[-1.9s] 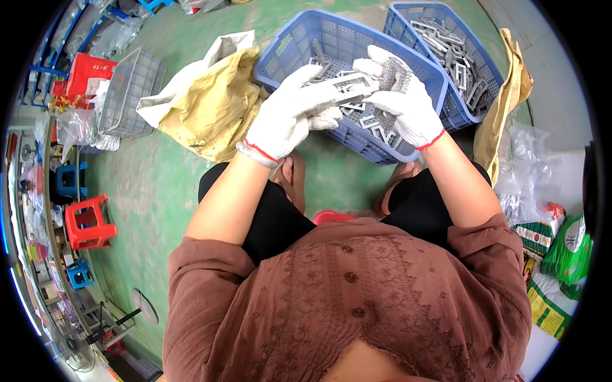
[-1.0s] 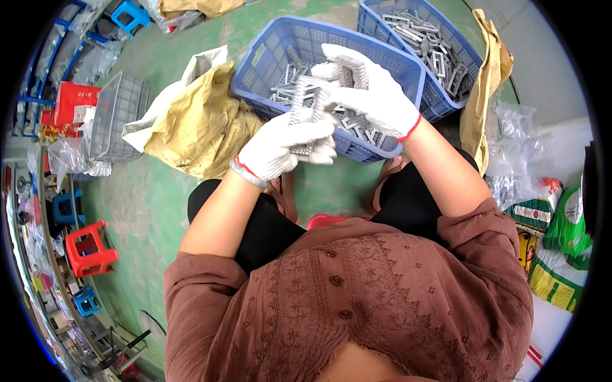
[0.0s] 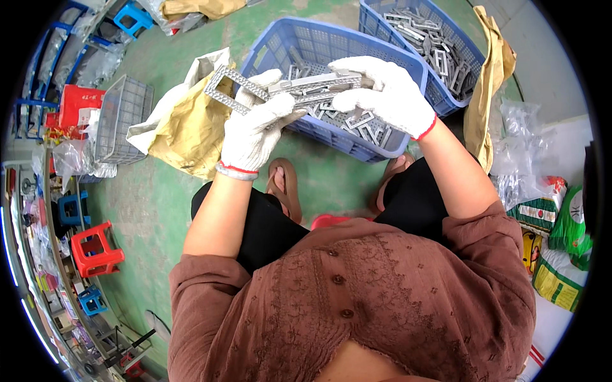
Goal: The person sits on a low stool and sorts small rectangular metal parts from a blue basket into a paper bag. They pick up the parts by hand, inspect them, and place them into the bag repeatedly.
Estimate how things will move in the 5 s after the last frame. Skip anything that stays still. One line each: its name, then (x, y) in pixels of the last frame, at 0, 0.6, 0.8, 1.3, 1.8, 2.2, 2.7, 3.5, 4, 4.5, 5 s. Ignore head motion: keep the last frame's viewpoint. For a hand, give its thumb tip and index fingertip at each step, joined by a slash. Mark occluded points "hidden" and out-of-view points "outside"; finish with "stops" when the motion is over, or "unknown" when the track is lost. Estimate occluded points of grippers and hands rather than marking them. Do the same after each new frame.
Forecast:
first bunch of rectangular metal parts: (287, 92) (286, 95) (317, 108) (212, 59) hidden hidden hidden hidden hidden hidden hidden
left hand: (280, 102)/(273, 77) (294, 126)/(290, 82) (332, 151)/(338, 104) (230, 86)/(228, 77) (160, 119)/(164, 103) (297, 109)/(288, 90) (288, 126)/(283, 110) (293, 124)/(288, 110) (294, 115)/(291, 103) (293, 121)/(289, 106) (294, 116)/(290, 105)
right hand: (346, 96)/(333, 70) (355, 91)/(331, 60) (357, 102)/(327, 72) (344, 88)/(340, 48) (359, 77)/(360, 56) (374, 96)/(367, 83) (341, 84)/(330, 74) (352, 105)/(331, 79) (345, 104)/(335, 87) (340, 109)/(341, 101) (346, 129)/(333, 120)

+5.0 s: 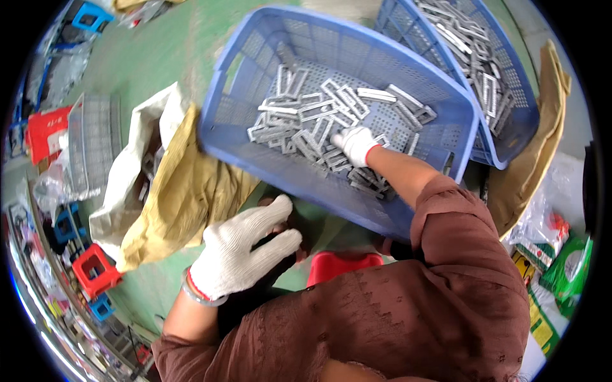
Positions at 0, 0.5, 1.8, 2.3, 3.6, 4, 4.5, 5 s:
second bunch of rectangular metal parts: (342, 139) (353, 145) (461, 260) (435, 249) (455, 270) (401, 277) (418, 264) (394, 301)
single rectangular metal part: hidden hidden (353, 295) (320, 267) (319, 286) (297, 247) hidden hidden
left hand: (293, 241)/(285, 211) (287, 257)/(282, 229) (292, 304)/(300, 345) (273, 272)/(233, 282) (285, 315)/(248, 243) (244, 232)/(261, 213) (63, 170)/(65, 157) (344, 317)/(298, 216)
right hand: (353, 154)/(337, 140) (358, 159)/(357, 145) (443, 272)/(407, 250) (416, 263)/(380, 246) (402, 293)/(393, 262) (369, 303)/(357, 273) (381, 290)/(369, 259) (366, 324)/(348, 295)

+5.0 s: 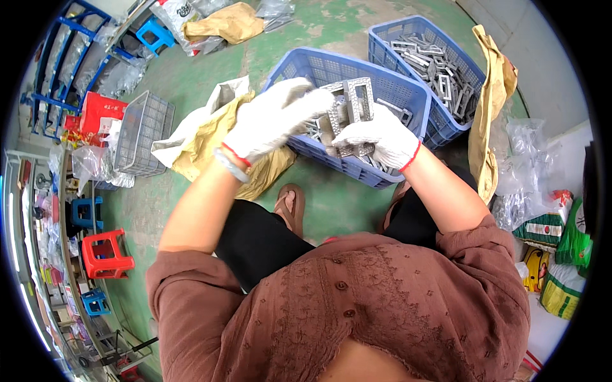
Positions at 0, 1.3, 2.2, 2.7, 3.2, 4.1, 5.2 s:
second bunch of rectangular metal parts: (351, 113) (373, 105) (375, 106) (370, 108) (368, 110) (341, 150) (303, 133)
left hand: (323, 104)/(307, 90) (283, 107)/(284, 86) (294, 117)/(286, 90) (288, 118)/(288, 91) (290, 124)/(282, 84) (317, 114)/(331, 101) (271, 104)/(282, 103)
right hand: (342, 136)/(329, 118) (368, 105)/(350, 105) (360, 112)/(346, 105) (351, 117)/(347, 106) (339, 130)/(340, 109) (333, 153)/(319, 156) (319, 157)/(325, 128)

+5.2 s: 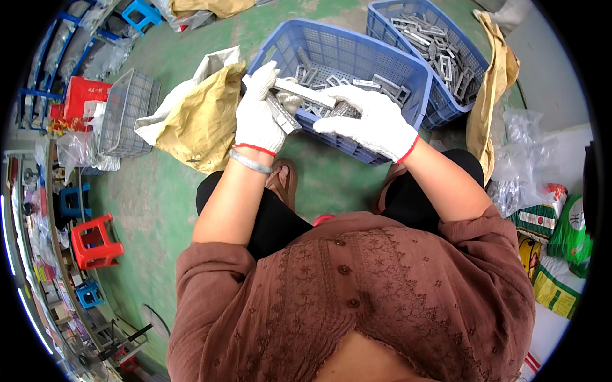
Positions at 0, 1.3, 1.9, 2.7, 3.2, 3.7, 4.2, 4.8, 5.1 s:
second bunch of rectangular metal parts: (301, 102) (312, 102) (339, 126) (332, 114) (322, 105) (311, 103) (156, 49) hidden hidden
yellow paper sack with white lining: (194, 115) (194, 115) (194, 115) (194, 115) (194, 115) (194, 115) (194, 115) (213, 113) (212, 121)
left hand: (266, 70)/(278, 70) (250, 67)/(272, 59) (335, 95)/(342, 90) (313, 85)/(332, 74) (296, 77)/(321, 69) (300, 84)/(307, 69) (174, 55)/(162, 49) (197, 102)/(205, 99) (177, 122)/(173, 120)
right hand: (321, 129)/(326, 98) (343, 80)/(323, 106) (354, 89)/(344, 63) (375, 53)/(347, 44) (368, 67)/(352, 50) (321, 118)/(328, 84) (333, 115)/(334, 88) (345, 115)/(345, 92) (345, 116)/(347, 94)

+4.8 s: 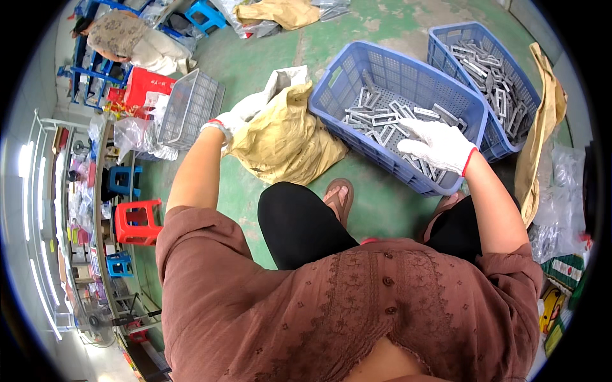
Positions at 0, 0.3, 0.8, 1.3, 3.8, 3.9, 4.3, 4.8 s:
left hand: (265, 114)/(272, 111) (242, 129)/(238, 126) (272, 94)/(267, 86) (488, 66)/(464, 60) (375, 176)/(364, 170) (370, 174)/(359, 168) (364, 166)/(354, 165) (347, 163)/(345, 158)
right hand: (404, 148)/(406, 124) (404, 148)/(407, 125) (407, 141)/(410, 117) outside unknown

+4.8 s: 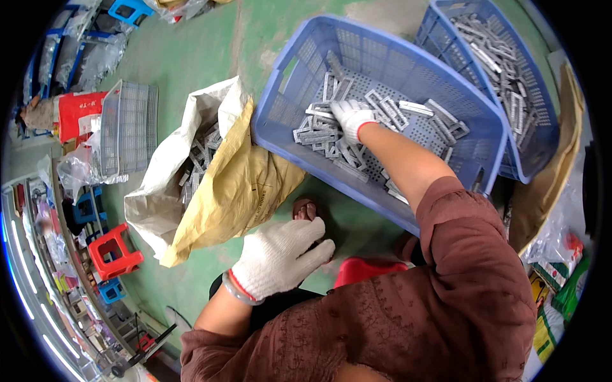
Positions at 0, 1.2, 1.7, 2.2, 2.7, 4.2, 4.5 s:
third bunch of rectangular metal parts: hidden (334, 110) (329, 108) (332, 110) (333, 109) (382, 102) (495, 180)
left hand: (323, 255)/(319, 247) (331, 221)/(324, 214) (327, 221)/(327, 216) (331, 220)/(328, 215) (332, 220)/(328, 213) (367, 212)/(349, 184) (433, 260)/(421, 226)
right hand: (345, 143)/(334, 107) (334, 135)/(326, 105) (335, 128)/(330, 118) (333, 149)/(334, 127) (344, 144)/(341, 131) (371, 125)/(349, 92) (454, 225)/(463, 148)

